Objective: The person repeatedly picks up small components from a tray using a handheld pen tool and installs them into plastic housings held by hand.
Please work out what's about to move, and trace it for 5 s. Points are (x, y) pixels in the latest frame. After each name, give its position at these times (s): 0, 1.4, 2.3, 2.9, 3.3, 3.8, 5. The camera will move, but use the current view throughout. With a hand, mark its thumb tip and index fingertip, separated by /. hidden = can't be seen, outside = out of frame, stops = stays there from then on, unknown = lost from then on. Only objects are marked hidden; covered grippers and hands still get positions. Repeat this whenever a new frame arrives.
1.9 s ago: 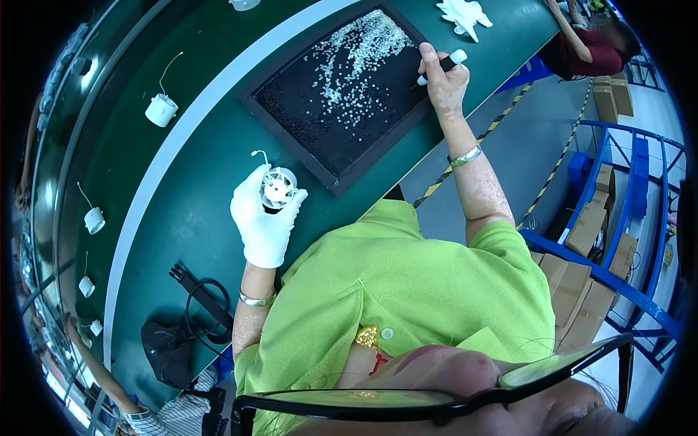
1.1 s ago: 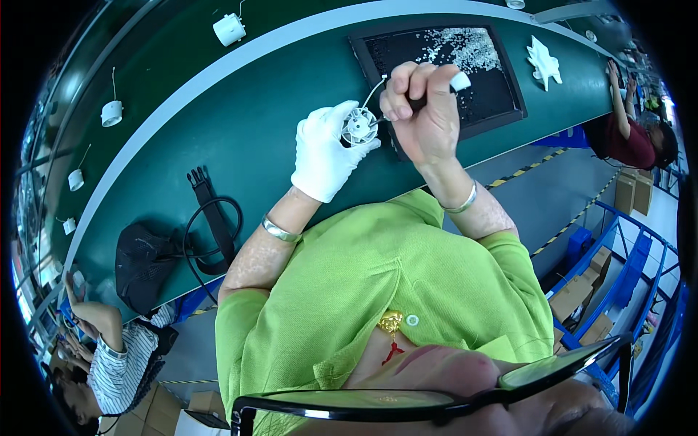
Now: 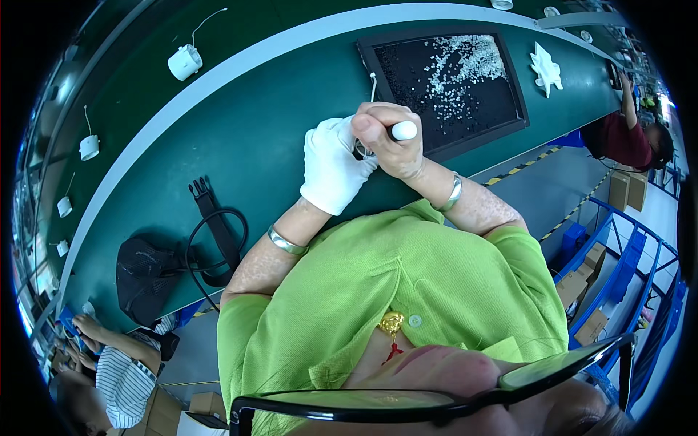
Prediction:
black and white pen tool: (390, 133) (518, 94) (517, 96) (513, 92) (470, 77) (411, 98) (463, 94)
white round housing with wire: (363, 145) (113, 116) stops
white round housing with wire: (184, 62) outside (378, 128) (376, 127) (371, 131) (363, 133) (359, 113)
left hand: (373, 153)/(365, 135) outside (377, 149)/(362, 107) (375, 147)/(365, 110) (373, 147)/(367, 110) (376, 149)/(364, 112) (357, 119)/(333, 90)
right hand: (353, 122)/(367, 139) (509, 77)/(502, 79) (511, 77)/(500, 89) (503, 72)/(496, 84) (512, 59)/(461, 77) (427, 68)/(402, 97) (480, 74)/(434, 85)

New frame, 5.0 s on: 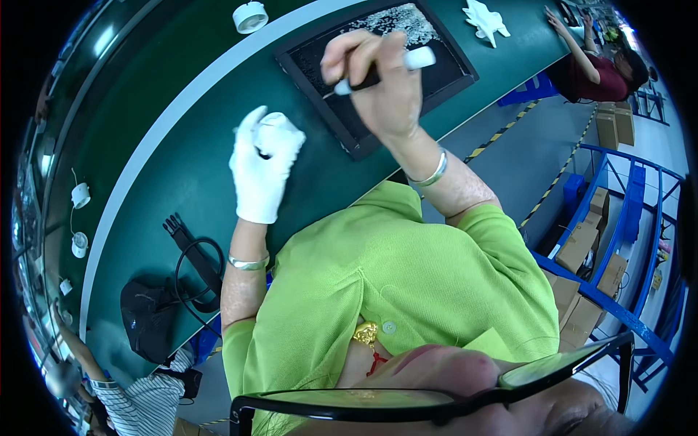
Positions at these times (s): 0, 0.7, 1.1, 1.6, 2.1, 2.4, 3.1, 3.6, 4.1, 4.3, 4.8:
black and white pen tool: (380, 72) (451, 51) (448, 50) (481, 53) (473, 57) (470, 55) (482, 54) (475, 50) (474, 52) (470, 47) (472, 47)
white round housing with wire: (275, 133) (154, 128) (108, 133) stops
left hand: (291, 135)/(261, 113) (167, 49)/(126, 69) (231, 71)/(204, 73) (236, 68)/(211, 67) (242, 62)/(218, 60) (245, 59)/(221, 58) (253, 58)/(228, 55) (257, 52)/(234, 49) (286, 41)/(268, 16) (445, 104)/(444, 84) (512, 149)/(499, 124)
right hand: (389, 43)/(347, 75) (438, 38)/(434, 42) (431, 38)/(428, 42) (469, 33)/(459, 51) (462, 40)/(458, 59) (456, 38)/(455, 57) (493, 41)/(472, 48) (484, 35)/(465, 43) (487, 41)/(469, 46) (485, 37)/(467, 43) (484, 36)/(466, 42)

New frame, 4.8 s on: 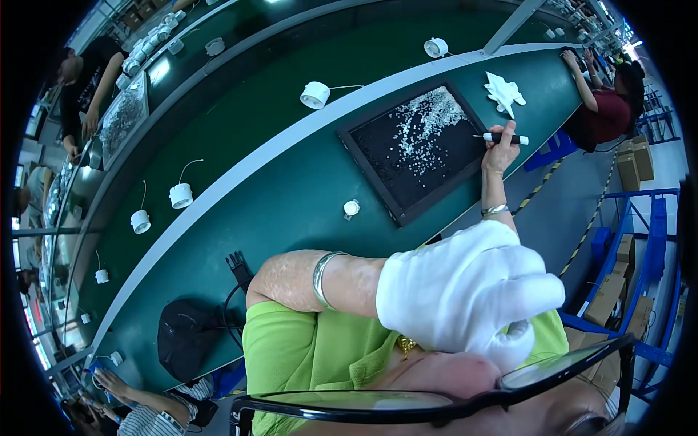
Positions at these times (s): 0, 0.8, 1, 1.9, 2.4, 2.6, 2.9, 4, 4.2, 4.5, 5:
left hand: (530, 323)/(522, 304) (343, 142)/(342, 132) (308, 135)/(325, 134) (328, 134)/(336, 136) (341, 136)/(339, 133) (344, 136)/(341, 133) (348, 135)/(343, 131) (352, 133)/(348, 129) (351, 132)/(347, 129) (349, 132)/(346, 130) (353, 129)/(351, 128)

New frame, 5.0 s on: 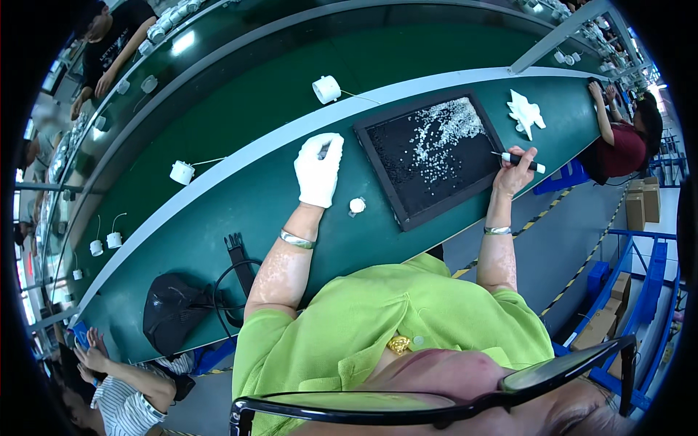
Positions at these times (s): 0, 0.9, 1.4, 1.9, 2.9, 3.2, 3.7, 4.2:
white plastic tray: (190, 32) (190, 32) (190, 32) (190, 32) (190, 32) (303, 54) (295, 71) (270, 83)
left hand: (341, 142)/(339, 139) (334, 144)/(333, 139) (335, 143)/(334, 139) (336, 138)/(337, 135) (370, 132)/(359, 118) (306, 83)/(299, 66) (281, 109)/(279, 102) (264, 118)/(262, 116)

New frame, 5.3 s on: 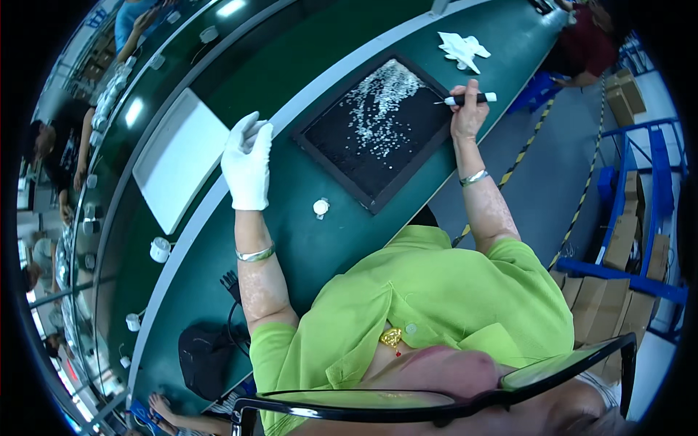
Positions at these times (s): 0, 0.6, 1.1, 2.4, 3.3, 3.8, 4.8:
left hand: (269, 128)/(259, 118) (242, 123)/(249, 118) (253, 127)/(264, 124) (278, 126)/(280, 125) (267, 115)/(272, 113) stops

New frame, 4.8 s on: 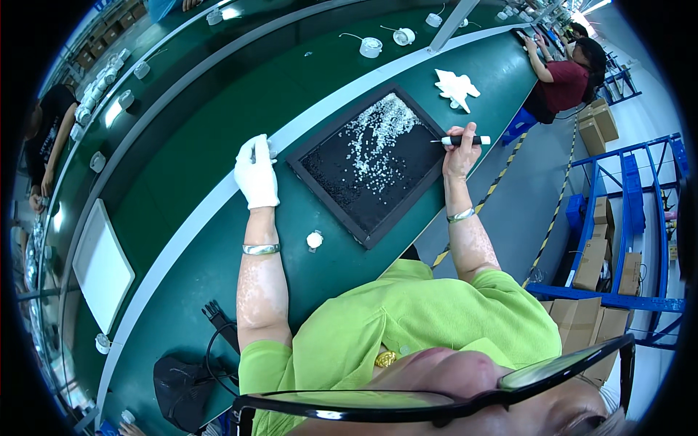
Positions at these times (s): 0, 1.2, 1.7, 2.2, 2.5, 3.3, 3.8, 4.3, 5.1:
black and white pen tool: (465, 141) (463, 140) (463, 140) (464, 144) (465, 146) (466, 143) (434, 139) (365, 178) (337, 191)
white round housing with wire: (371, 47) (371, 47) (371, 47) (371, 47) (371, 47) (318, 146) (310, 264) (302, 259) (294, 256)
left hand: (262, 138)/(265, 136) (270, 141)/(268, 138) (272, 142)/(268, 137) (327, 112)/(294, 99) (324, 93)/(283, 75) (326, 168)/(300, 135) (338, 248)/(316, 217) (341, 250)/(320, 221) (335, 246)/(312, 220)
right hand: (474, 125)/(457, 134) (473, 126)/(456, 134) (472, 125)/(456, 134) (475, 130)/(457, 137) (477, 134)/(457, 139) (478, 130)/(459, 137) (457, 117)/(427, 134) (384, 142)/(358, 180) (342, 158)/(333, 189)

